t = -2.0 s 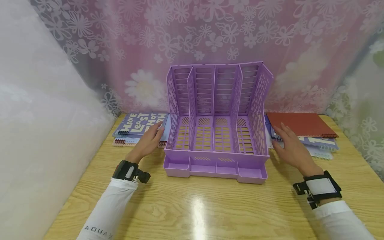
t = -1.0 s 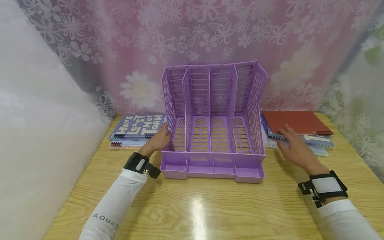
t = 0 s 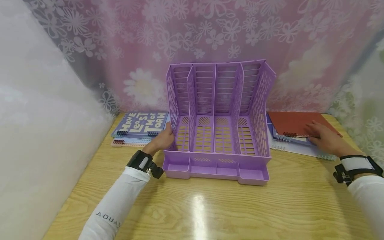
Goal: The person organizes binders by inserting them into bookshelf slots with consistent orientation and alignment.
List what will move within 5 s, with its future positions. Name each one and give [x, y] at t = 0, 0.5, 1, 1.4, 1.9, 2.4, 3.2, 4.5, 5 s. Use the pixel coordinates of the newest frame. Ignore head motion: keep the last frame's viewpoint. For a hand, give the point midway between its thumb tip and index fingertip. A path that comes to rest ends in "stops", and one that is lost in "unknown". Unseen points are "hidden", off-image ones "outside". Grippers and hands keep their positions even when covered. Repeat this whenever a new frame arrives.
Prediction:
red spiral notebook: [302, 124] [301, 123] [304, 121] [307, 116] [324, 107] [287, 108] [244, 109] stops
blue lettered notebook with pale rings: [291, 139] [291, 139] [291, 139] [291, 139] [291, 139] [291, 139] [291, 139] [291, 139] [293, 124]
right hand: [307, 130] [303, 131] [301, 128] [316, 118] [334, 119] unknown

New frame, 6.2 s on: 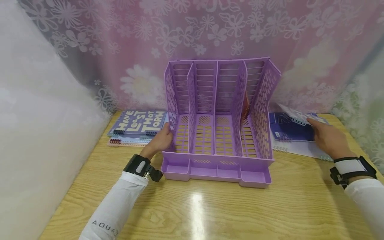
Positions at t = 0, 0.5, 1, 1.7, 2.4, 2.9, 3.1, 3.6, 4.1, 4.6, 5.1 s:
red spiral notebook: [245, 107] [245, 107] [245, 107] [245, 107] [248, 108] [260, 110] stops
blue lettered notebook with pale rings: [302, 116] [316, 108] [292, 101] [255, 91] [252, 119] [265, 132] stops
dark blue spiral notebook: [292, 129] [292, 129] [292, 129] [292, 129] [292, 129] [292, 129] [292, 129] [292, 129] [300, 127] stops
right hand: [312, 124] [335, 117] unknown

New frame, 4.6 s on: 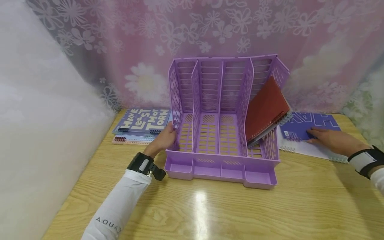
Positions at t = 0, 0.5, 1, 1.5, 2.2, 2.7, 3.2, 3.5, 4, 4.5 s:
dark blue spiral notebook: [308, 126] [307, 126] [312, 123] [332, 109] [303, 83] [233, 97] [223, 111] [223, 114] stops
right hand: [311, 138] [308, 134] [313, 132] [348, 119] [301, 116] [244, 111] [225, 123] [230, 120] [259, 120] [301, 131]

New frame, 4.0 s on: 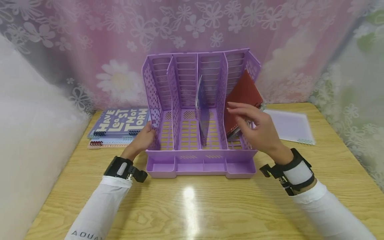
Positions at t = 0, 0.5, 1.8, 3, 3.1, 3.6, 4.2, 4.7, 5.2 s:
pale lavender spiral notebook: [289, 125] [289, 125] [276, 123] [296, 101] [297, 100] [295, 102] [287, 92] [227, 87] [210, 84]
right hand: [235, 114] [275, 122] [276, 132] [309, 113] [311, 115] [315, 119] [297, 117] [240, 102] [215, 95]

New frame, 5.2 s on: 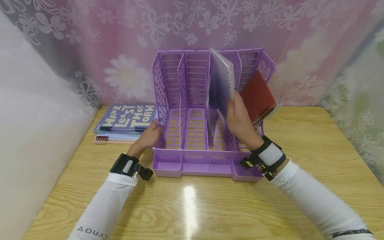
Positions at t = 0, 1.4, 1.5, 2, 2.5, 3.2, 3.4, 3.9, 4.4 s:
pale lavender spiral notebook: [221, 83] [212, 105] stops
left hand: [165, 122] [165, 122] [165, 122] [166, 123] [160, 118] [120, 132] [120, 132] [120, 126] [122, 118]
right hand: [226, 94] [291, 118] [285, 116] [253, 118] [259, 121] stops

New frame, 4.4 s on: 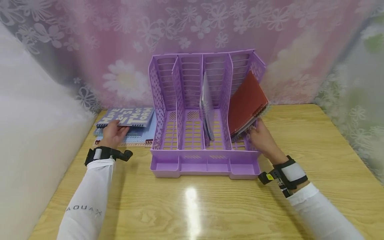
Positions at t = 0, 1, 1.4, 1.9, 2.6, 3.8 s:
blue lettered notebook with black rings: [126, 117] [106, 111] [123, 108] [169, 105] [183, 98] [199, 105]
left hand: [120, 122] [99, 120] [114, 118] [159, 118] [169, 107] [186, 113]

